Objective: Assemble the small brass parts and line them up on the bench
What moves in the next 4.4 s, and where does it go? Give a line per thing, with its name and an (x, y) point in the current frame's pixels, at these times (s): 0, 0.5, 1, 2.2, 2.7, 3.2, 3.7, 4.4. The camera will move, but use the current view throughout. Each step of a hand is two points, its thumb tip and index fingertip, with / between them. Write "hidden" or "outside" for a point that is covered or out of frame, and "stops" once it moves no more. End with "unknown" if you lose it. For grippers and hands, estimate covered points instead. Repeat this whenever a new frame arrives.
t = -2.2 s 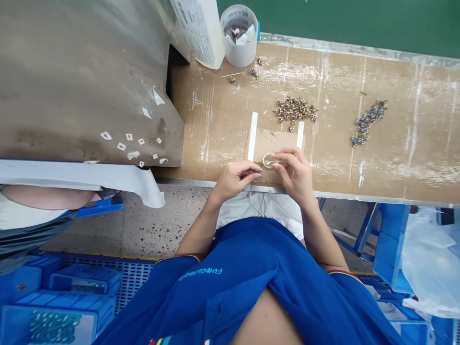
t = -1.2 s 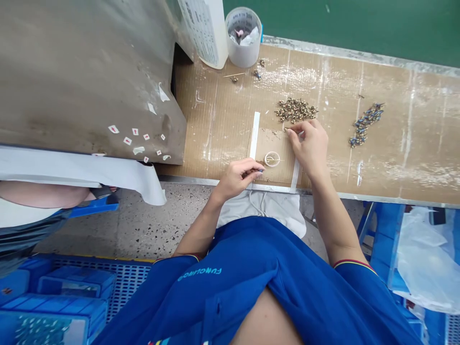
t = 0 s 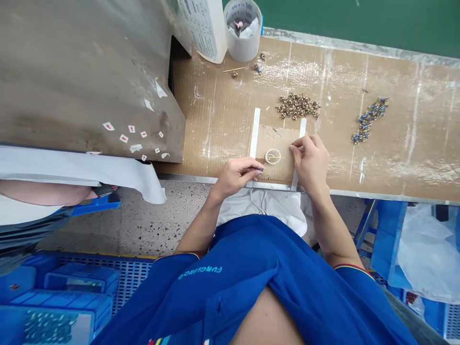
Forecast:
small round brass part: (291, 147) (278, 172) (270, 172) (266, 178) (269, 174) (268, 176) (301, 165) hidden
small blue-tipped insert: (260, 171) (263, 173) (266, 173) (264, 178) (267, 174) (266, 176) (300, 165) hidden
left hand: (261, 172)/(264, 172) (266, 174)/(263, 177) (267, 175)/(264, 178) (261, 176)/(259, 183) (267, 175)/(267, 178) (263, 173)/(262, 181) (259, 172)/(260, 172) (205, 88)/(191, 77)
right hand: (293, 147)/(291, 150) (280, 171)/(281, 172) (269, 175)/(269, 174) (264, 178)/(269, 183) (270, 175)/(270, 177) (269, 174)/(272, 182) (305, 164)/(304, 165) (376, 137)/(364, 144)

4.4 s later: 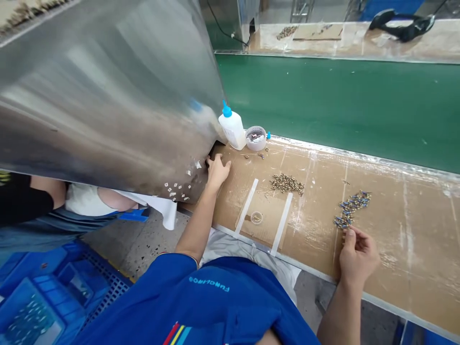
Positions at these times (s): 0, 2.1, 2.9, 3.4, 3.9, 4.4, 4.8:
right hand: (349, 227)/(348, 230) (346, 235)/(347, 234) (271, 224)/(275, 219) (258, 221)/(257, 221) (259, 216)/(258, 219) (255, 220)/(254, 221) (252, 221)/(252, 223)

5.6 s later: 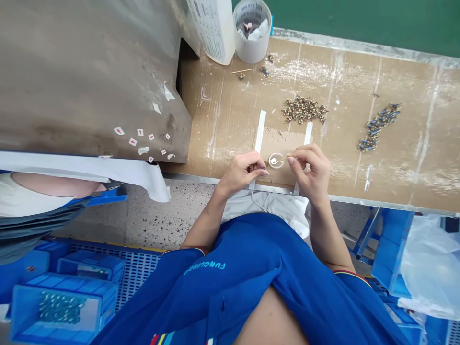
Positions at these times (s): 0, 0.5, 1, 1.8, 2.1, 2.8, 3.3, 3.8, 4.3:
small round brass part: hidden (287, 116) (310, 137) (274, 173) (274, 176) (271, 178) (275, 177) stops
left hand: (274, 174)/(261, 174) (270, 171)/(261, 171) (268, 171)/(265, 173) (272, 176)/(264, 180) (274, 177)/(265, 181) (270, 178)/(264, 183) (273, 177)/(271, 179) (267, 175)/(264, 182) (272, 175)/(270, 179)
right hand: (288, 158)/(285, 160) (292, 119)/(288, 119) (306, 138)/(307, 136) (271, 176)/(273, 174) (273, 178)/(272, 178) (271, 179)/(274, 184) (275, 177)/(276, 179) stops

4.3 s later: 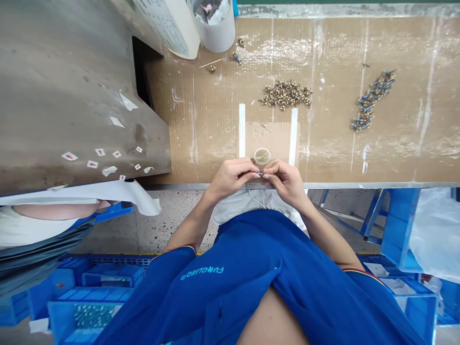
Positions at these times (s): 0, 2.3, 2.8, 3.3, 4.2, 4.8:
small round brass part: (262, 173) hidden hidden hidden (374, 125) (376, 127)
small blue-tipped insert: (260, 173) hidden hidden hidden hidden (374, 131)
small blue-tipped insert: hidden hidden hidden hidden (250, 160) (252, 172)
right hand: (261, 174)/(265, 179) (381, 128)/(379, 129) (372, 129)/(373, 129) (376, 130)/(375, 130) (380, 122)/(375, 131) (276, 155)/(276, 149)

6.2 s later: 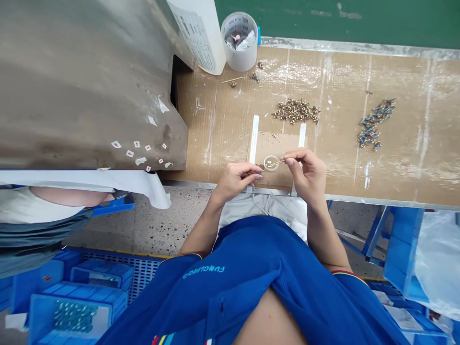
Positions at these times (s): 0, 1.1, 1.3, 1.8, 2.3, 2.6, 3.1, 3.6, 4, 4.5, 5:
small wooden glue pick: (278, 161) (266, 171) (265, 171) (265, 172) (286, 162) (275, 165) stops
small round brass part: hidden hidden hidden hidden hidden hidden hidden (290, 126) (291, 127) (285, 172) (270, 179)
right hand: (284, 159)/(281, 163) (270, 168)/(267, 175) (270, 168)/(266, 175) (269, 169)/(265, 176) (294, 161)/(290, 163) (279, 163)/(274, 167) (293, 130)/(291, 123) (287, 126)/(291, 125) (291, 129)/(292, 131) (286, 174)/(280, 174) (268, 180)/(269, 179)

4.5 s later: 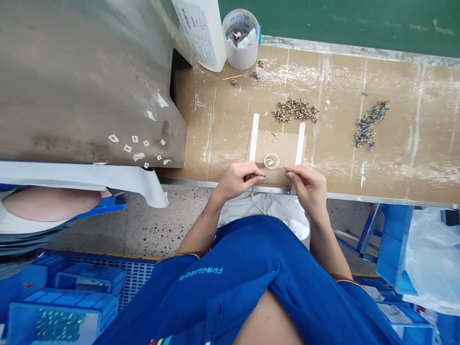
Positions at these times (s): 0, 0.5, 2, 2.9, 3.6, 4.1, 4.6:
small round brass part: (285, 170) (271, 177) (265, 179) stops
right hand: (287, 172)/(281, 172) (269, 177)/(270, 177) (263, 180)/(267, 184) (265, 178)/(268, 182) stops

